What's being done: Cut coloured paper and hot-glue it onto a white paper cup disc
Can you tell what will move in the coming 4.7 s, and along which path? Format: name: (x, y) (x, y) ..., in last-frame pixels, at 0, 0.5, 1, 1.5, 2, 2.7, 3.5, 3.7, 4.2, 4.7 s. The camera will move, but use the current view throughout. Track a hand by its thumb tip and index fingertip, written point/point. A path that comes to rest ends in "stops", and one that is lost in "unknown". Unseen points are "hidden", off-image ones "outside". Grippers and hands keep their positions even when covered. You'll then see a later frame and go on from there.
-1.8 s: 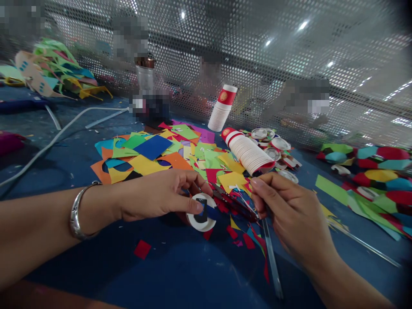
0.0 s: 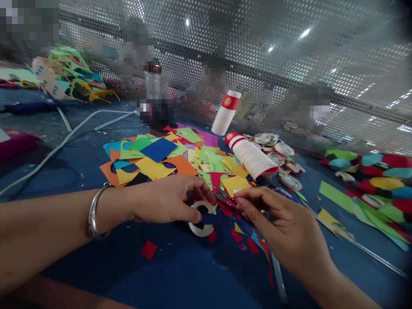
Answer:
left hand: (206, 223)/(214, 206) (201, 173)/(202, 173) (194, 152)/(200, 151) (201, 161)/(198, 155) (197, 166)/(195, 155) (243, 188)/(231, 189) (271, 183)/(247, 186) (265, 184)/(248, 188) (272, 191)/(247, 193) (256, 174)/(236, 186)
right hand: (240, 201)/(234, 199) (246, 192)/(247, 201) (258, 185)/(257, 192) (276, 170)/(280, 172) (282, 171)/(291, 171) (241, 193)/(236, 189) (258, 185)/(254, 185) (259, 187)/(256, 187) (260, 190)/(257, 191) (270, 182)/(267, 194)

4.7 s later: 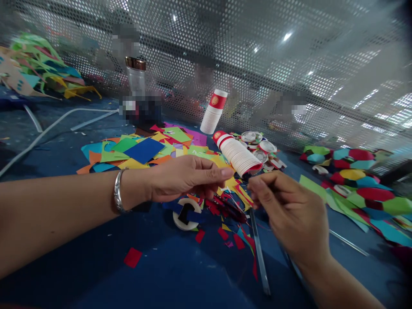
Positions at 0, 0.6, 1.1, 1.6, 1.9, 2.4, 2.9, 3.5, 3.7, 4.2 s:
yellow paper sheet with cut-out: (237, 188) (237, 188) (237, 188) (237, 188) (228, 183) (234, 166) (201, 165) (186, 128) (187, 131) (200, 148)
dark red scissors: (230, 209) (230, 209) (230, 209) (230, 209) (230, 209) (230, 209) (218, 201) (228, 201) (227, 201) (240, 185)
left hand: (238, 173)/(220, 186) (245, 198)/(225, 203) (237, 188)/(223, 192) (209, 176)/(204, 177) (229, 188)/(217, 180) (227, 161)/(223, 159) (196, 162)/(194, 151) (187, 142)/(188, 138) (189, 142)/(190, 138) (198, 156)/(196, 152)
right hand: (252, 180)/(250, 192) (234, 202)/(231, 201) (245, 193)/(241, 200) (249, 178)/(249, 186) (248, 177)/(253, 182) (248, 183)/(256, 188) (224, 205)/(225, 205) (228, 204)/(231, 210) (228, 205)/(231, 210) (241, 186)/(243, 192)

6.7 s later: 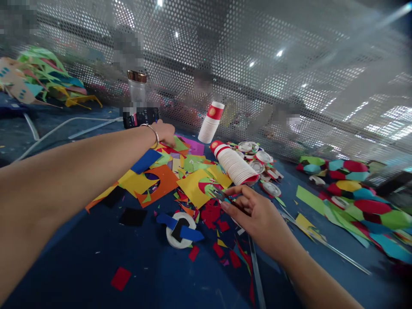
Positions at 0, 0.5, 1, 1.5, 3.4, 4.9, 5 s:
white paper cup disc with blue strip: (181, 230) (181, 230) (181, 230) (181, 230) (181, 230) (190, 215) (191, 215)
light green paper rectangle: (180, 144) (179, 132) (197, 149) (196, 184) (221, 192) (216, 200) (216, 200)
dark red scissors: (225, 198) (226, 201) (224, 212) (225, 216) (232, 253) stops
left hand: (176, 149)/(178, 138) (179, 138)/(179, 130) (203, 155)/(194, 133) (195, 178)/(188, 152) (200, 241)/(191, 204) (182, 230)/(186, 197) (184, 227)/(192, 194)
right hand: (222, 201)/(226, 198) (220, 202)/(225, 199) (220, 214)/(221, 205) (221, 218)/(223, 208) (241, 190)/(239, 186) (236, 192)/(234, 189) (234, 192)/(233, 189)

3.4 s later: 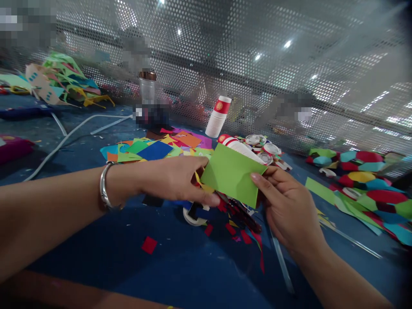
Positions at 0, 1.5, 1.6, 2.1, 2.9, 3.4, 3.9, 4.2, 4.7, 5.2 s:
white paper cup disc with blue strip: (195, 212) (204, 198) (204, 198) (211, 199) hidden hidden hidden (194, 212) (187, 226) (187, 223)
light green paper rectangle: (234, 174) (228, 184) (228, 183) (229, 183) (225, 186) (220, 188) (214, 167) (205, 222) (199, 231) (199, 231)
left hand: (216, 215)/(205, 188) (199, 209)/(200, 183) (201, 206)/(204, 180) (208, 211)/(228, 176) (217, 189)/(222, 179) (220, 192)/(221, 178) (205, 170)/(217, 158) (185, 234)/(206, 228) (206, 229)/(204, 198) (191, 245)/(189, 211)
right hand: (251, 174)/(249, 172) (246, 176)/(245, 174) (245, 176)/(244, 174) (243, 177)/(242, 173) (242, 178)/(241, 177) (239, 179)/(240, 184) (247, 175)/(246, 175) (248, 175)/(248, 175) (251, 174)/(250, 175) (246, 176)/(248, 184)

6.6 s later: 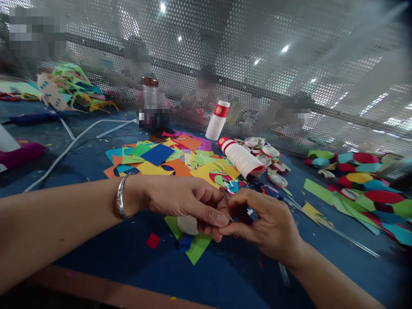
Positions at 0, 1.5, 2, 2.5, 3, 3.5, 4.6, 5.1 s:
left hand: (236, 226)/(221, 228) (202, 233)/(199, 202) (203, 235)/(199, 205) (203, 239)/(195, 205) (199, 235)/(202, 200) (199, 238)/(202, 199) (202, 236)/(198, 201) (199, 228)/(195, 206)
right hand: (218, 232)/(230, 215) (222, 203)/(221, 208) (222, 214)/(220, 213) (217, 206)/(211, 206) (206, 207)/(198, 206) (205, 207)/(190, 205) (214, 211)/(205, 212) (216, 210)/(208, 216)

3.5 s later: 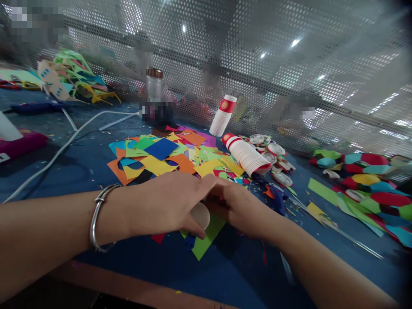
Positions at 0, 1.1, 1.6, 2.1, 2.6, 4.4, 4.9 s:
blue hot glue gun: (277, 197) (277, 197) (277, 197) (277, 197) (277, 197) (324, 207) (319, 225)
left hand: (205, 235)/(207, 196) (208, 232)/(203, 198) (204, 225)/(201, 202) (201, 227)/(195, 199) (191, 220)/(192, 199) (196, 189)/(186, 182) (178, 195)/(183, 188)
right hand: (210, 204)/(195, 201) (219, 207)/(209, 209) (221, 207)/(213, 212) (219, 210)/(208, 213) (220, 209)/(210, 212) (332, 223)/(333, 223) (300, 202)/(301, 213)

